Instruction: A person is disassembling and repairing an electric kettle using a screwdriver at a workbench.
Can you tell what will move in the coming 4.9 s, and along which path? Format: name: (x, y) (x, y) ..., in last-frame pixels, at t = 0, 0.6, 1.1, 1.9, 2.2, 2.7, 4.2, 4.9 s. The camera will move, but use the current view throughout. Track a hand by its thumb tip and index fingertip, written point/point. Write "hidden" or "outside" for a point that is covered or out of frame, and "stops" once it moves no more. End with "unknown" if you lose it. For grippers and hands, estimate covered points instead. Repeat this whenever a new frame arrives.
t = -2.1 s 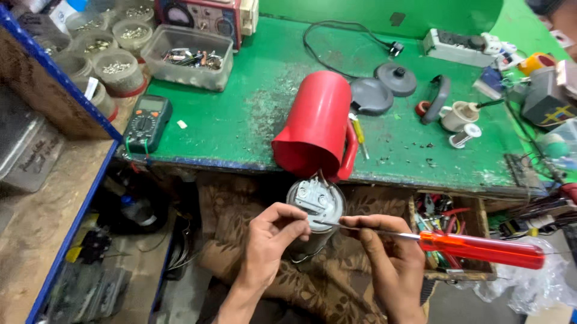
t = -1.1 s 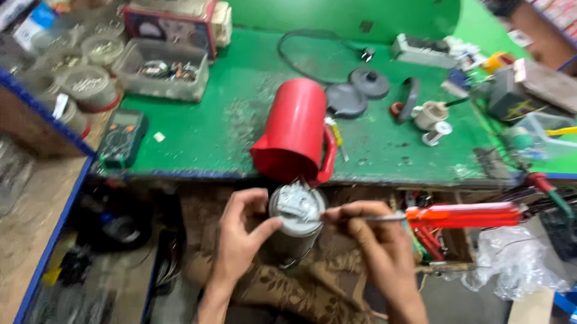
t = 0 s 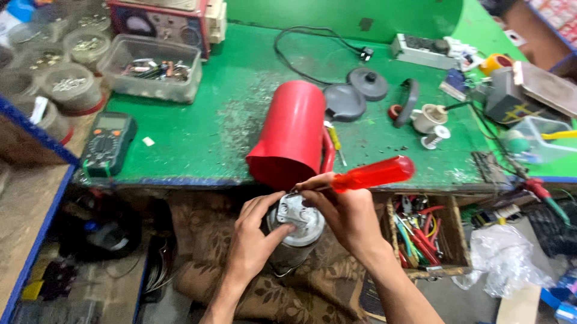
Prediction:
large red-handled screwdriver: (352, 180) (345, 166) (346, 166) (341, 170) (341, 157) (338, 160) (345, 166) (342, 166)
right hand: (303, 195)/(302, 187) (292, 188)/(302, 189) (301, 189)/(293, 182) (297, 190)/(291, 184) (294, 183)/(302, 184) (302, 186)/(305, 185) (298, 192)/(293, 179) (297, 192)/(299, 183)

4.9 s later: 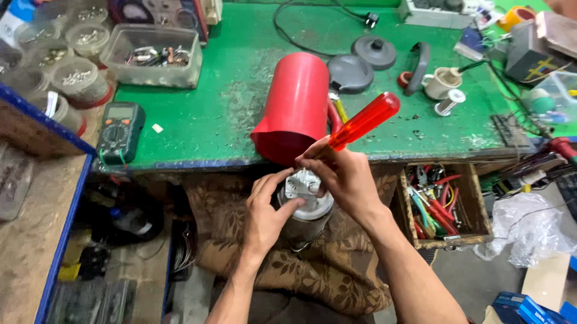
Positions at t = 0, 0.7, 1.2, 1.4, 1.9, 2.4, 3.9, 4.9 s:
large red-handled screwdriver: (345, 135) (383, 154) (372, 151) (363, 149) (400, 172) (378, 188) (459, 232) (418, 214)
kettle thermostat with metal plate and black connector: (302, 185) (300, 185) (300, 185) (301, 184) (303, 186) (301, 186) (290, 178) (306, 181)
left hand: (305, 201)/(292, 169) (303, 199)/(290, 167) (303, 198)/(290, 166) (302, 200)/(289, 168) (308, 206)/(293, 167) (307, 203)/(291, 167) (283, 183)/(287, 151) (307, 205)/(315, 187)
right hand: (302, 165)/(303, 155) (328, 169)/(331, 163) (326, 172)/(323, 165) (311, 165)/(319, 167) (335, 183)/(331, 167) (322, 196)/(321, 185) (448, 219)/(440, 206) (410, 197)/(410, 181)

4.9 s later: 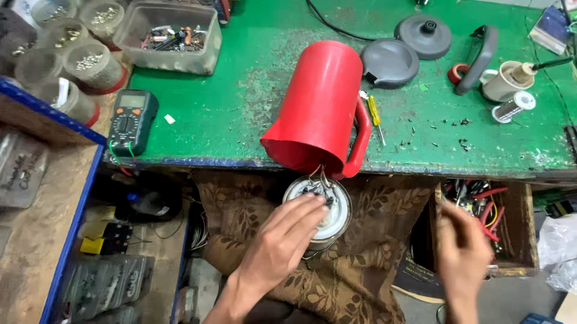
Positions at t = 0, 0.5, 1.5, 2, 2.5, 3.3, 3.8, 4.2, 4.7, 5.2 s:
large red-handled screwdriver: (452, 232) (452, 232) (452, 232) (452, 232) (452, 232) (452, 232) (485, 227) (563, 303) outside (484, 321)
kettle thermostat with metal plate and black connector: (317, 198) (316, 206) (317, 227) (319, 217) stops
left hand: (315, 228)/(327, 209) (312, 224)/(306, 189) (313, 242)/(304, 215) (256, 197)/(251, 175) (228, 142)/(232, 145) (244, 196)/(242, 189) (274, 213)/(268, 200) (330, 240)/(331, 236) (323, 260)/(326, 258) (323, 249)/(325, 248)
right hand: (443, 221)/(445, 203) (330, 228)/(337, 206) (327, 244)/(334, 217) (342, 238)/(356, 210) (419, 257)/(428, 240) (455, 242)/(458, 203) (488, 222)/(481, 204) (480, 259)/(471, 250) (417, 282)/(410, 271) (407, 283)/(401, 275)

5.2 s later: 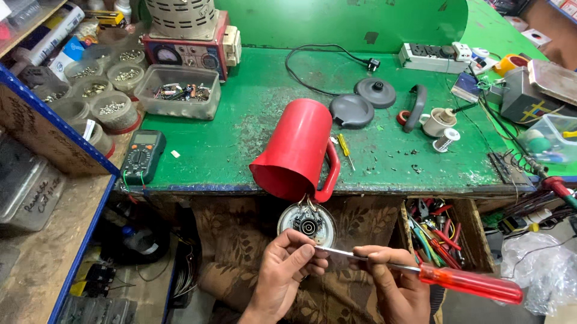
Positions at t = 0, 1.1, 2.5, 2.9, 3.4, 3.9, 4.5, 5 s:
large red-handled screwdriver: (429, 274) (387, 226) (356, 192) (342, 182) (331, 172) (335, 165) (329, 166) (329, 168)
left hand: (311, 247)/(312, 247) (312, 238)/(297, 211) (312, 232)/(295, 206) (313, 230)/(294, 205) (311, 230)/(293, 207) (307, 235)/(289, 211) (310, 238)/(291, 212) (310, 239)/(290, 212)
right hand: (378, 265)/(373, 260) (353, 237)/(348, 227) (334, 211)/(329, 200) (307, 195)/(320, 197) (308, 199)/(302, 193) (309, 195)/(319, 195) (308, 200)/(305, 189) (301, 194)/(312, 190)

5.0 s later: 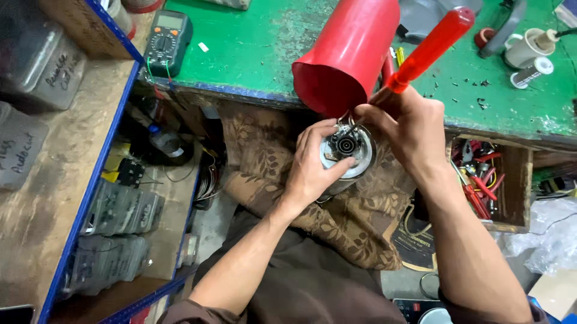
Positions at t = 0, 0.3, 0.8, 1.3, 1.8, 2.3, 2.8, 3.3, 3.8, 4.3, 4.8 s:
large red-handled screwdriver: (406, 75) (411, 77) (406, 73) (413, 75) (416, 83) (497, 103) (493, 126) (488, 151) (481, 120) (431, 109) (410, 115)
left hand: (353, 162)/(335, 130) (353, 160)/(335, 131) (349, 158)/(333, 129) (256, 64)/(262, 50) (266, 65)/(269, 57) (319, 115)/(318, 110) (336, 143)/(337, 140) (332, 141)/(333, 140) (339, 162)/(333, 123) (342, 166)/(339, 129) (340, 170)/(333, 133)
right hand: (356, 110)/(369, 107) (370, 110)/(367, 111) (358, 111)/(365, 106) (360, 110)/(367, 105) (361, 114)/(360, 109) (403, 120)/(402, 108) (402, 135)/(394, 127) (395, 150)/(392, 141) (399, 140)/(398, 134) (375, 138)/(375, 139) (368, 144)/(367, 141)

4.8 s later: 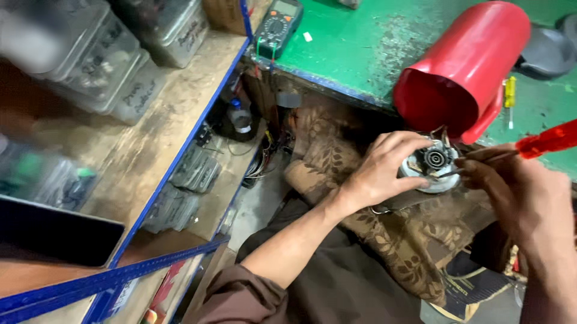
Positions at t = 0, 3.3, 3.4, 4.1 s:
large red-handled screwdriver: (534, 146) hidden (535, 148) (563, 138)
left hand: (426, 184)/(430, 145) (443, 177)/(448, 147) (426, 185)/(431, 139) (428, 191)/(433, 132)
right hand: (470, 164)/(467, 161) (471, 157)/(466, 152) (467, 164)/(459, 158) (466, 156)/(470, 146)

